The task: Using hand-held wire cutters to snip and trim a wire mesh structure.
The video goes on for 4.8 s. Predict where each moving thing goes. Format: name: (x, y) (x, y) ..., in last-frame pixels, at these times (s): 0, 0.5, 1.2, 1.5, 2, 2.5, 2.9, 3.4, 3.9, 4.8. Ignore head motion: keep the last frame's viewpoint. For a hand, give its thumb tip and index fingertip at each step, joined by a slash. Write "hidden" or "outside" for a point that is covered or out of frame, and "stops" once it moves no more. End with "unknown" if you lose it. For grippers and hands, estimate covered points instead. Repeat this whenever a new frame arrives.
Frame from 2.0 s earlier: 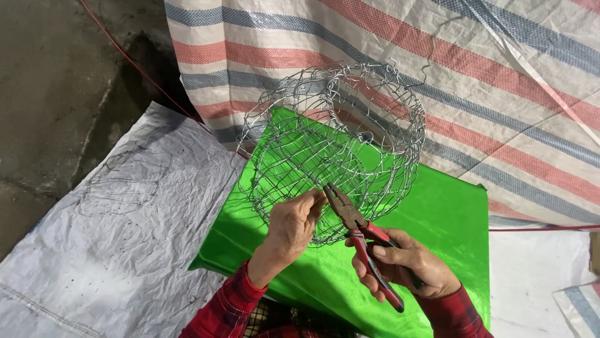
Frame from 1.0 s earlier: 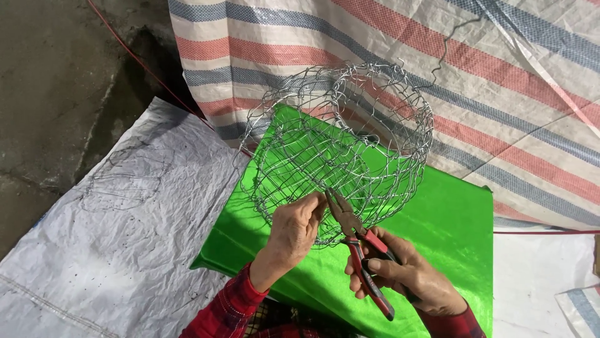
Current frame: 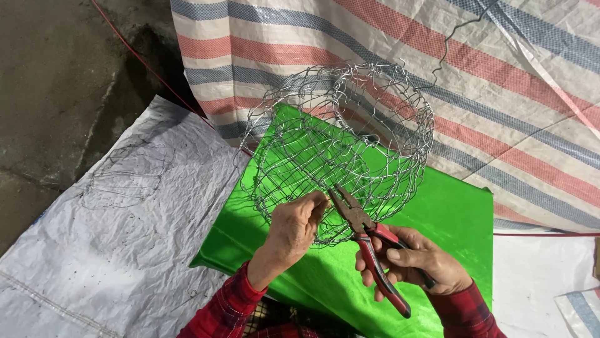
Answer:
red-and-black wire cutters: (365, 231) (363, 231) (369, 262) (374, 278) (360, 254) (352, 252) (352, 247) (351, 247) (351, 248) (351, 264)
left hand: (325, 208)/(327, 203) (323, 207)/(326, 203) (322, 204)/(326, 198) (306, 217)/(312, 205) (325, 213)/(324, 207) (318, 214)/(323, 205) (318, 215)/(324, 208) (321, 215)/(324, 206) (321, 215)/(324, 208) (302, 216)/(307, 202)
right hand: (389, 253)/(367, 243) (378, 256)/(362, 240) (384, 294)/(371, 281) (385, 312)/(369, 287) (369, 287)/(352, 263) (363, 282)/(349, 268) (364, 274)/(349, 261) (367, 265)/(347, 252) (367, 267)/(348, 259) (358, 290)/(345, 277)

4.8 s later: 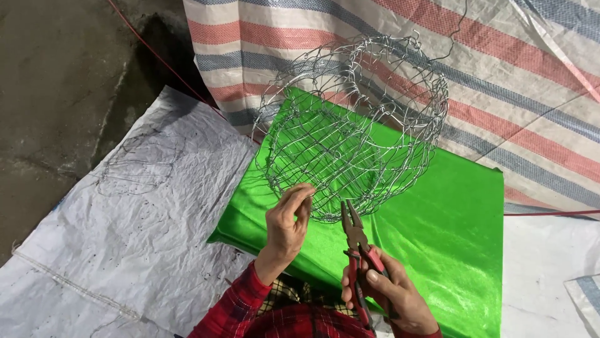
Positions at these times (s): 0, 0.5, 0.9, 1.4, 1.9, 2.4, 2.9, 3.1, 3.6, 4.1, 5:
red-and-black wire cutters: (359, 248) (354, 239) (355, 232) (358, 227) (361, 230) (356, 229) (356, 227) (356, 227) (357, 226) (353, 229) (358, 230)
left hand: (309, 201)/(314, 187) (327, 196)/(325, 189) (326, 200)/(327, 193) (323, 196)/(321, 188) (329, 201)/(326, 202) stops
right hand: (367, 272)/(353, 261) (363, 262)/(348, 245) (367, 255)/(351, 238) (372, 249)/(352, 230) (379, 251)/(359, 240) (376, 252)/(352, 235) (371, 252)/(351, 232) (372, 252)/(351, 233) (374, 248)/(357, 237) (371, 254)/(351, 239) (372, 259)/(351, 237)

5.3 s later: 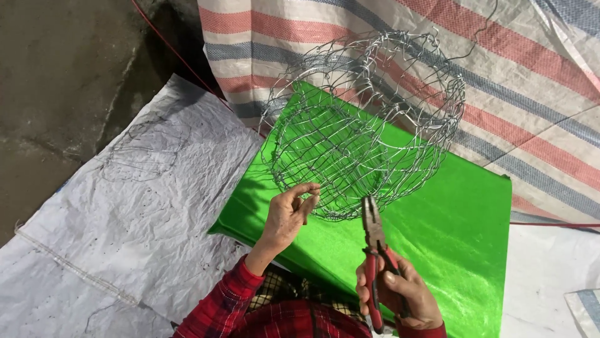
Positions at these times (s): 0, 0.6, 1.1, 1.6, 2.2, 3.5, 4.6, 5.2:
red-and-black wire cutters: (376, 245) (340, 238) (333, 236) (329, 239) stops
left hand: (319, 202)/(321, 190) (307, 202)/(306, 191) (311, 213)/(318, 192) (308, 213)/(307, 203) (331, 232)/(344, 245) (309, 224)/(322, 236) (313, 211)/(314, 208) (314, 210)/(313, 207)
right hand: (384, 274)/(365, 248) (348, 262)/(334, 242) (341, 260)/(328, 242) (337, 259)/(324, 241) (342, 249)/(326, 243) (336, 262)/(321, 238) (343, 253)/(325, 241) (337, 261)/(322, 247)

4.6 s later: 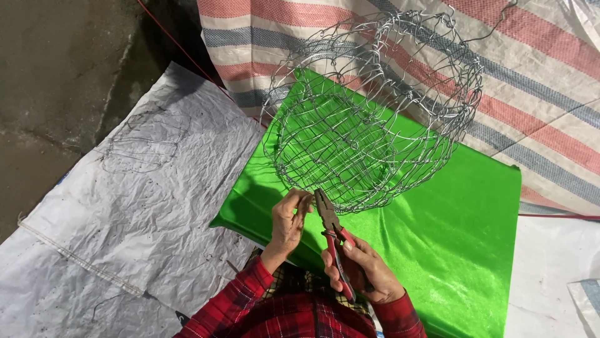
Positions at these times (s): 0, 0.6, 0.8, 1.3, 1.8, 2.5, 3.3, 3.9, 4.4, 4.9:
red-and-black wire cutters: (333, 231) (331, 233) (333, 234) (338, 240) (336, 226) (330, 223) (332, 209) (332, 205) (337, 205) (337, 206)
left hand: (315, 202)/(316, 199) (316, 201)/(315, 198) (312, 205)/(311, 195) (294, 188)/(289, 173) (289, 172)/(289, 164) (294, 187)/(298, 171) (306, 182)/(310, 167) (307, 178)/(310, 176) (305, 178)/(309, 178) (305, 177)/(307, 181)
right hand: (345, 244)/(327, 232) (339, 252)/(323, 238) (340, 252)/(326, 239) (341, 265)/(330, 254) (344, 253)/(326, 233) (343, 241)/(324, 225) (348, 223)/(334, 222) (354, 220)/(336, 218) (361, 222)/(343, 216) (354, 221)/(339, 216)

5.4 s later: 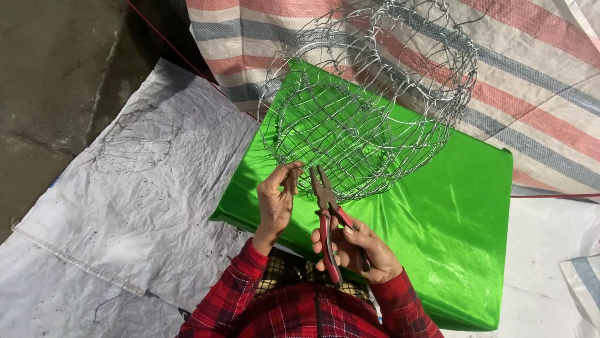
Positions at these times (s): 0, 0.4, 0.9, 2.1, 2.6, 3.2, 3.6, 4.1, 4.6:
red-and-black wire cutters: (328, 207) (326, 203) (326, 203) (459, 180) (436, 153) (449, 161) (438, 208) (417, 249) (359, 238)
wire mesh basket: (367, 100) (368, 98) (370, 99) (367, 97) (364, 100) (374, 93) (392, 117) (386, 114) (386, 114)
left hand: (299, 195)/(298, 164) (302, 174)/(304, 164) (303, 182)/(303, 166) (301, 131)/(286, 113) (296, 122)/(289, 135) (287, 100)/(284, 120) (308, 98)/(302, 112) (286, 142)/(287, 141) (328, 195)/(321, 178)
right hand: (346, 232)/(324, 212) (346, 224)/(327, 211) (338, 224)/(324, 213) (456, 191)/(458, 177) (429, 160)/(430, 153) (440, 174)/(442, 165) (422, 223)/(429, 214) (411, 274)/(403, 246) (372, 262)/(351, 243)

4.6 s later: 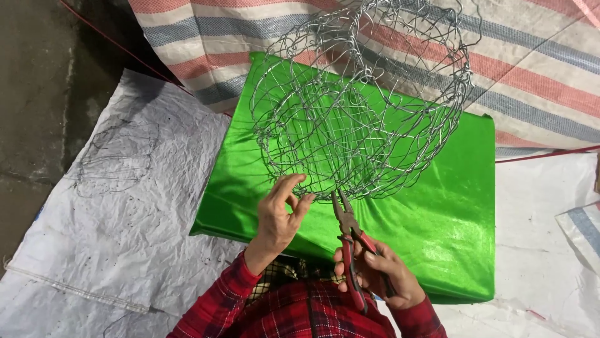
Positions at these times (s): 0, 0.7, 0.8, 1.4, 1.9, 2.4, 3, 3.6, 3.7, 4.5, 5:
red-and-black wire cutters: (351, 232) (348, 231) (348, 230) (346, 229) (344, 231) (339, 231) (341, 226) (339, 229) (339, 229) (340, 234) (338, 234)
left hand: (312, 194)/(303, 177) (318, 199)/(313, 202) (319, 199)/(312, 200) (317, 198)/(311, 199) (318, 195)/(312, 201) (316, 195)/(312, 198) (319, 197)/(320, 196) (321, 196)/(317, 197) (321, 196)/(319, 196) (317, 194)/(317, 189) (302, 186)/(301, 175)
right hand: (366, 256)/(344, 237) (366, 254)/(346, 240) (366, 252)/(345, 240) (356, 249)/(343, 239) (358, 255)/(339, 240) (348, 255)/(331, 237) (352, 246)/(333, 234) (352, 247)/(329, 229) (354, 247)/(332, 231) (356, 253)/(335, 241) (349, 253)/(332, 242)

